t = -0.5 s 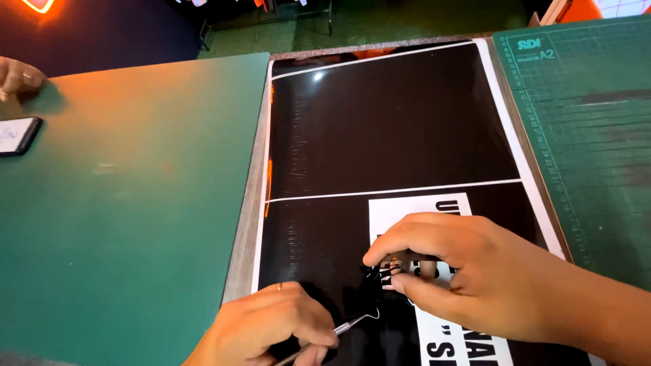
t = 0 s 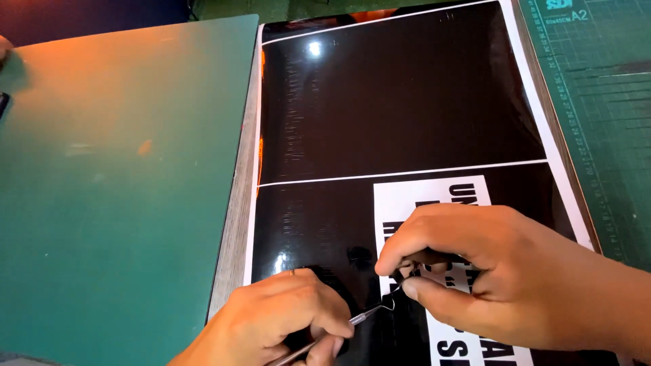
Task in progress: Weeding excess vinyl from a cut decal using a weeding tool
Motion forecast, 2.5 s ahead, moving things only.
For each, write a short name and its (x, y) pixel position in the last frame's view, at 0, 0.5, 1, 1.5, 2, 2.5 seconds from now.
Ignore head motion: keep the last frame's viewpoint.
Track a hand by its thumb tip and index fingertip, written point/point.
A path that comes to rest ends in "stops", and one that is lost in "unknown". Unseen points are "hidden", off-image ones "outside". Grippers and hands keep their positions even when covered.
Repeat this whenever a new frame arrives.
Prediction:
crumpled black vinyl scrap: (401, 274) (403, 270) (409, 280) (411, 283) (401, 265) (402, 267)
right hand: (420, 291)/(388, 279) (417, 289)/(392, 280) (419, 296)/(394, 293) (422, 298)/(397, 299) (412, 281)/(383, 271) (417, 285)/(385, 277)

